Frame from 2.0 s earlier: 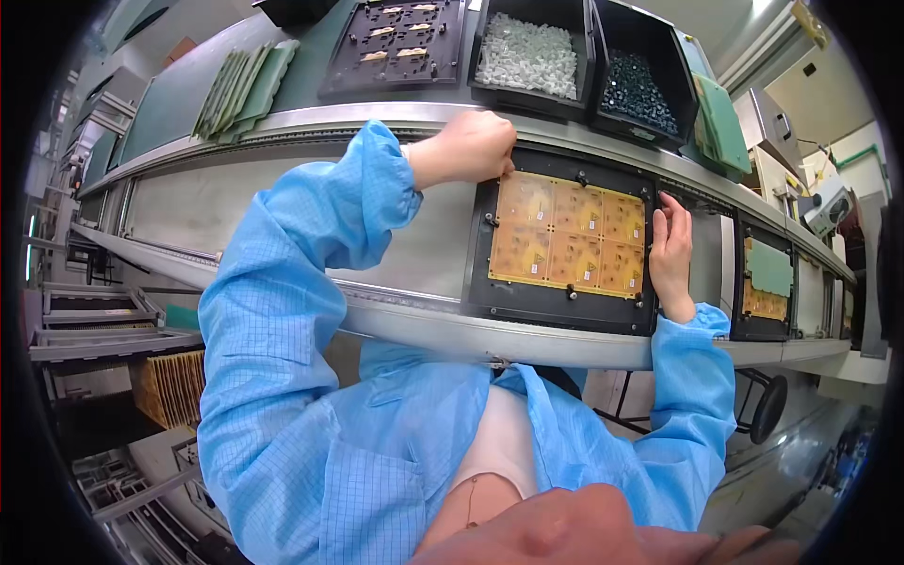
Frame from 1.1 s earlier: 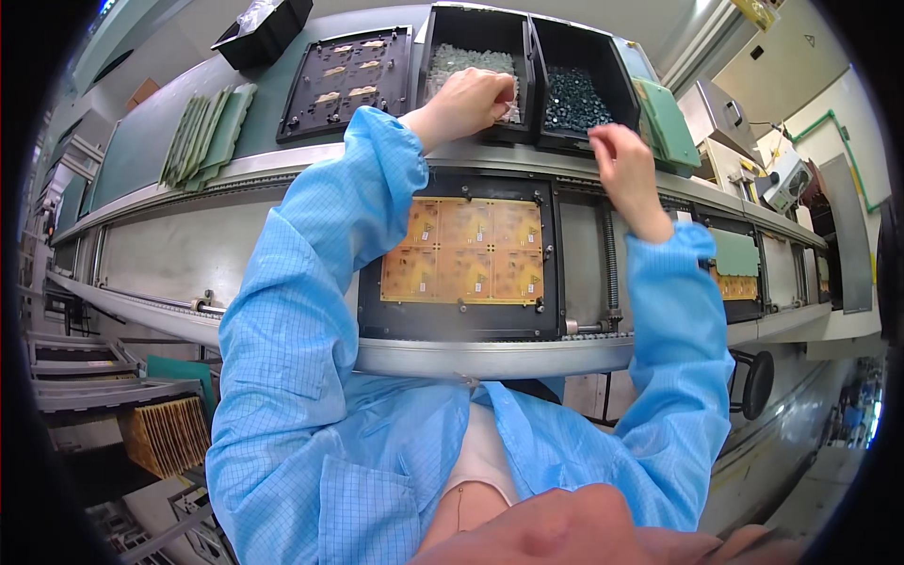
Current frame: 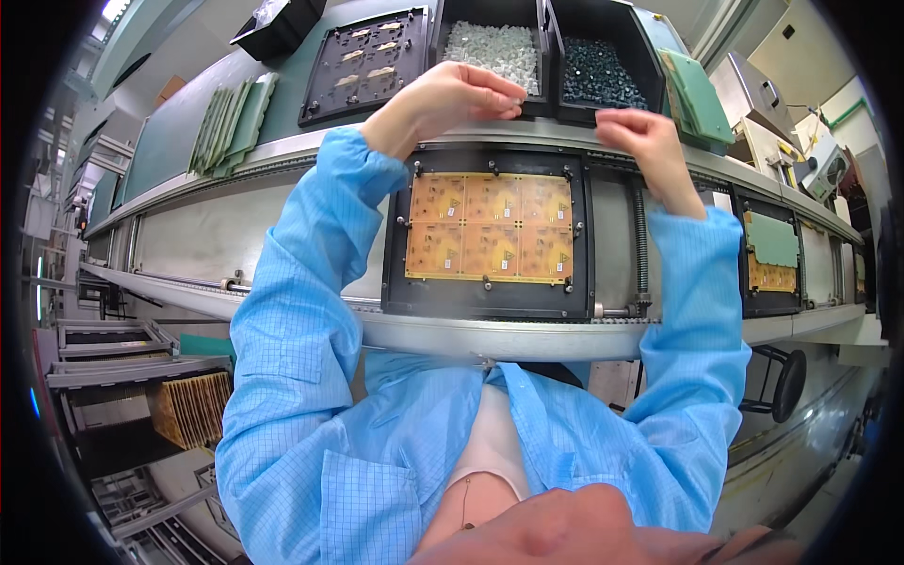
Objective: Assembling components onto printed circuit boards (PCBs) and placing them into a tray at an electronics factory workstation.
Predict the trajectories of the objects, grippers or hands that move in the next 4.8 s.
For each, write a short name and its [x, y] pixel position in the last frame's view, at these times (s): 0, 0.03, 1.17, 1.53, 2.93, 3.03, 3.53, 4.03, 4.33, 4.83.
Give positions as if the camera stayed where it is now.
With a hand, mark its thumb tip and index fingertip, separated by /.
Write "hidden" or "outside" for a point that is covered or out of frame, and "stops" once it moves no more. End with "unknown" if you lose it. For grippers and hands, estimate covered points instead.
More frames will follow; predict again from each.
small white connector: [521, 100] [519, 110] [512, 171] [513, 175] [584, 192] stops
small white connector: hidden hidden hidden hidden hidden [554, 64] [543, 129] [497, 133] [474, 172] [564, 207]
small dark capacitor: [599, 121] [600, 134] [561, 161] [546, 171] [613, 185] [612, 185] [613, 192] [596, 199] [572, 188] [572, 188]
left hand: [510, 95]/[514, 93] [510, 101]/[515, 99] [505, 170]/[502, 166] [506, 169]/[499, 165] [547, 67]/[540, 60] [551, 65]/[544, 58] [542, 124]/[550, 120] [518, 132]/[528, 127] [503, 165]/[513, 160] [561, 206]/[574, 201]

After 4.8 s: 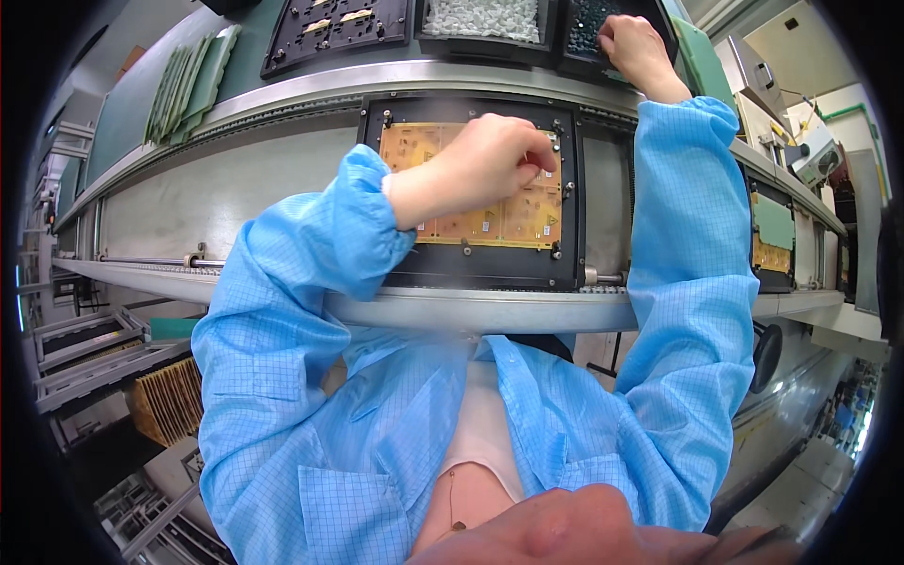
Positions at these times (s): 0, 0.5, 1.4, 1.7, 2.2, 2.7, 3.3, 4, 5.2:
small white connector: [544, 171] [540, 171] [602, 188] stops
small white connector: hidden hidden hidden hidden hidden hidden [515, 87] [524, 127] [522, 115]
small dark capacitor: hidden [596, 53] [588, 196] [583, 197] [594, 193] [606, 198] [580, 203] stops
small dark capacitor: hidden hidden hidden hidden hidden hidden hidden [592, 36] [560, 104]
left hand: [535, 168]/[548, 164] [527, 169]/[536, 162] [492, 24]/[485, 20] [494, 18]/[482, 16] [524, 21]/[507, 15] outside [515, 96]/[523, 88] [515, 130]/[522, 121] [482, 21]/[479, 17]
right hand: [602, 35]/[604, 29] [603, 51]/[596, 46] [599, 194]/[588, 185] [594, 203]/[588, 192] [607, 201]/[605, 190] [615, 202]/[617, 196] [632, 172]/[633, 165] [593, 35]/[598, 29] [571, 106]/[560, 102]

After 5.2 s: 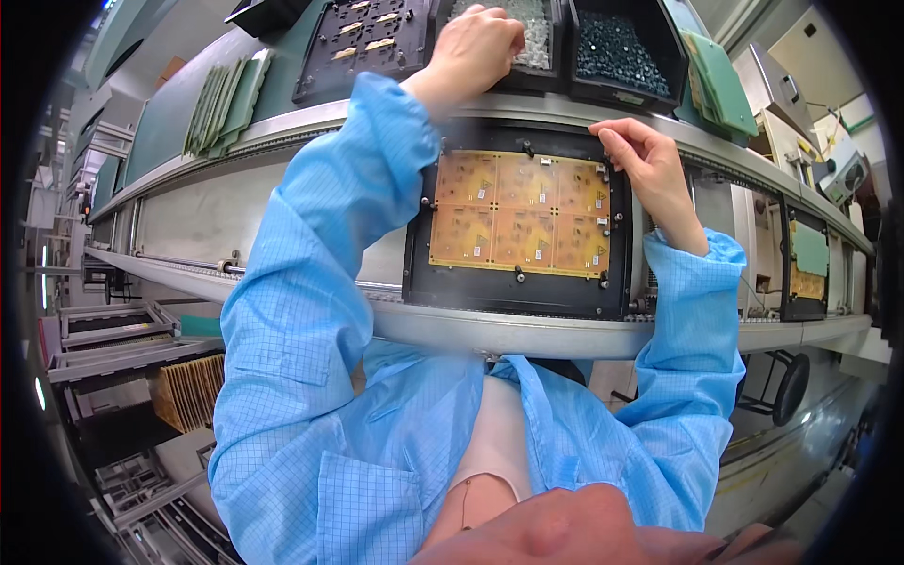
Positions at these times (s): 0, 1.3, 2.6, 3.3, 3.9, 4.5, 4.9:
small white connector: hidden [559, 86] [558, 166] [565, 193] [564, 186] [612, 208] [612, 208]
small dark capacitor: [592, 131] [632, 172] [616, 165] stops
small dark capacitor: hidden hidden hidden [601, 139] [592, 138] [632, 180] [634, 209]
left hand: [515, 48]/[513, 44] [555, 86]/[562, 81] [550, 170]/[563, 166] [552, 200]/[564, 185] [555, 191]/[559, 183] [539, 50]/[536, 45] [540, 41]/[540, 39]
right hand: [604, 134]/[593, 129] [647, 174]/[643, 165] [635, 57]/[639, 53] [611, 147]/[601, 136] [600, 145]/[591, 133] [640, 184]/[631, 180] [643, 214]/[635, 204]

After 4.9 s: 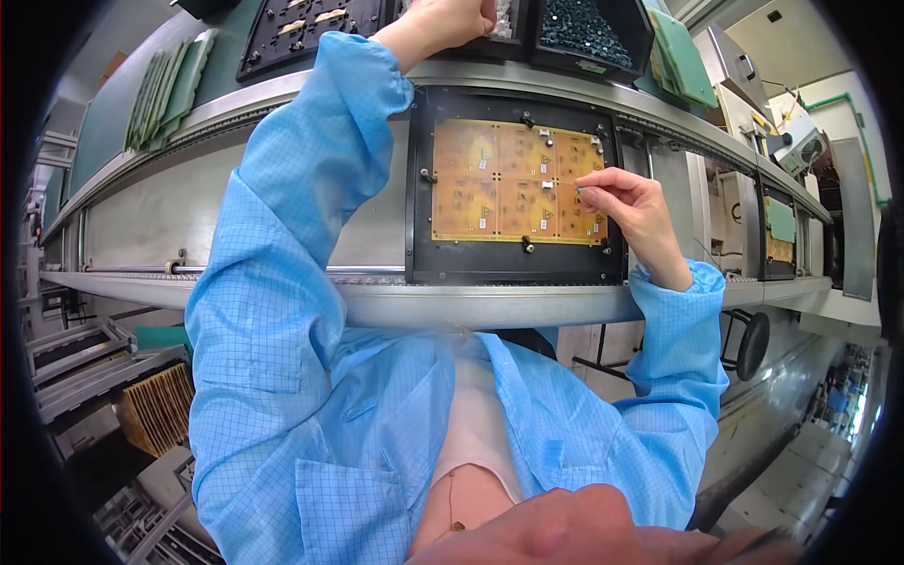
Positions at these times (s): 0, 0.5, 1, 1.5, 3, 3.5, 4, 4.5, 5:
small white connector: hidden hidden hidden [516, 9] [502, 121] [481, 122] [488, 120] [551, 133] [551, 133]
small dark capacitor: [579, 188] [576, 196] [572, 202] [545, 194] stops
small dark capacitor: hidden hidden hidden hidden [537, 6] [519, 64] [517, 88] [548, 116] [558, 139]
left hand: [483, 25]/[483, 23] [514, 19]/[501, 18] [520, 4]/[502, 7] [523, 10]/[517, 6] [491, 117]/[500, 115] [473, 119]/[479, 112] [477, 122]/[481, 117] [474, 21]/[470, 17] [514, 22]/[506, 17]
right hand: [589, 192]/[579, 182] [589, 196]/[590, 191] [586, 197]/[597, 199] [622, 141]/[627, 141] [549, 5]/[547, 0] [526, 70]/[525, 58] [520, 96]/[521, 86] [559, 117]/[544, 106] [568, 141]/[563, 133]

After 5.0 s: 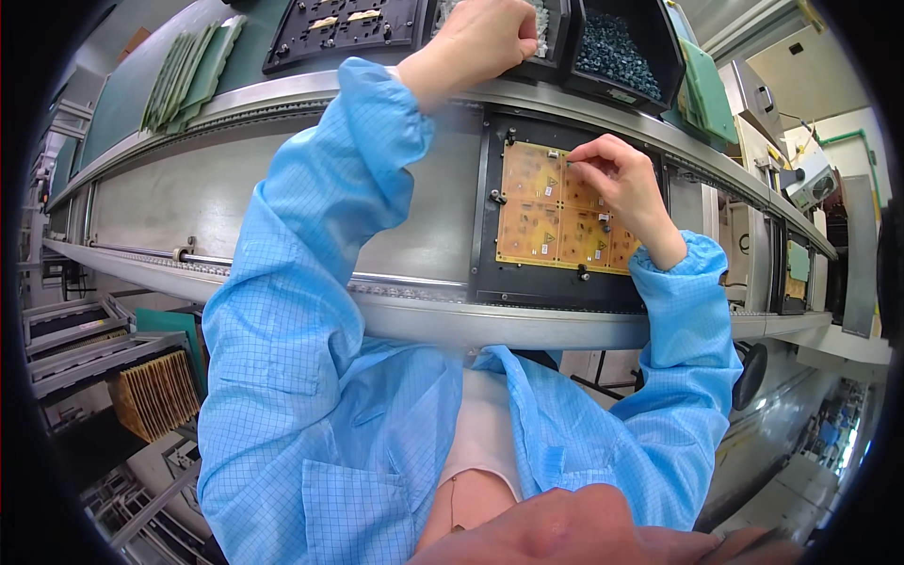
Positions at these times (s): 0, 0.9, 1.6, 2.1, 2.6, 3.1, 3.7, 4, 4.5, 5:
small white connector: hidden [520, 127] [526, 167] [514, 174] [519, 171] [531, 179] stops
small dark capacitor: [568, 162] [516, 132] stops
small dark capacitor: hidden hidden [586, 53] [561, 120] [557, 125] [593, 177] [565, 185] [536, 191] [604, 197] [603, 197]
left hand: [533, 42]/[525, 38] [508, 127]/[520, 123] [513, 167]/[522, 161] [504, 172]/[504, 171] [507, 178]/[500, 172] [514, 198]/[520, 188] [452, 176]/[467, 178] [446, 132]/[464, 136] [484, 122]/[507, 130] [479, 119]/[505, 125]
right hand: [578, 165]/[574, 157] [618, 90]/[616, 77] [595, 59]/[591, 53] [571, 128]/[563, 117] [567, 132]/[559, 122] [603, 177]/[592, 165] [576, 191]/[573, 180] [557, 192]/[556, 182] [618, 200]/[616, 189] [614, 199]/[618, 192]

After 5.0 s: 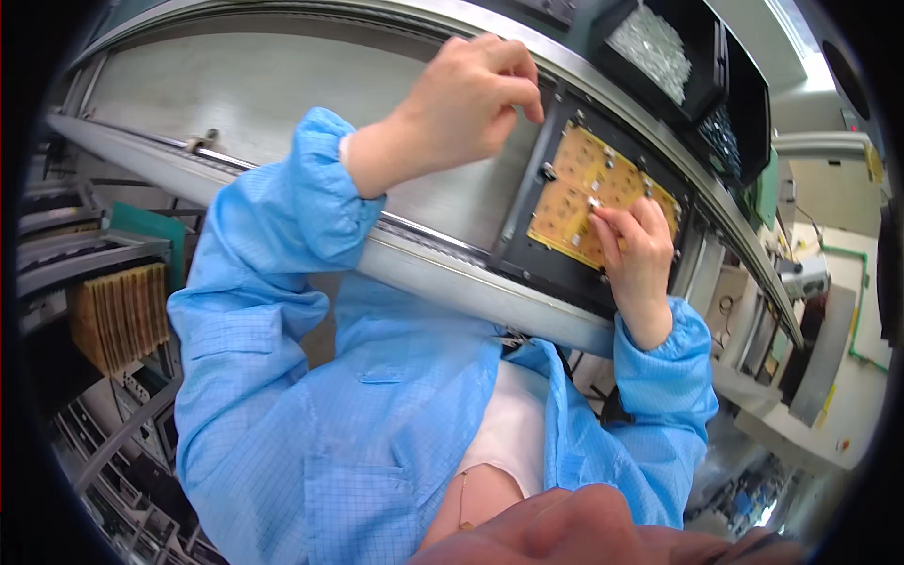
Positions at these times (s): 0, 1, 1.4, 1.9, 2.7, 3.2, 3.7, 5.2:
green cover plate: hidden outside outside outside [479, 133] [565, 93] [575, 127] [501, 160]
small dark capacitor: [593, 213] [585, 237] [585, 237] [585, 237] [585, 237] [585, 237] [585, 237] hidden
left hand: [501, 101]/[523, 114] outside outside outside [399, 149]/[441, 79] [479, 109]/[556, 50] [511, 142]/[598, 99] [454, 181]/[523, 140]
right hand: [602, 218]/[608, 212] [651, 285]/[652, 290] [646, 287]/[648, 290] [642, 263]/[642, 258] [589, 189]/[581, 177] [653, 129]/[633, 114] [650, 153]/[631, 137] [620, 178]/[598, 167]

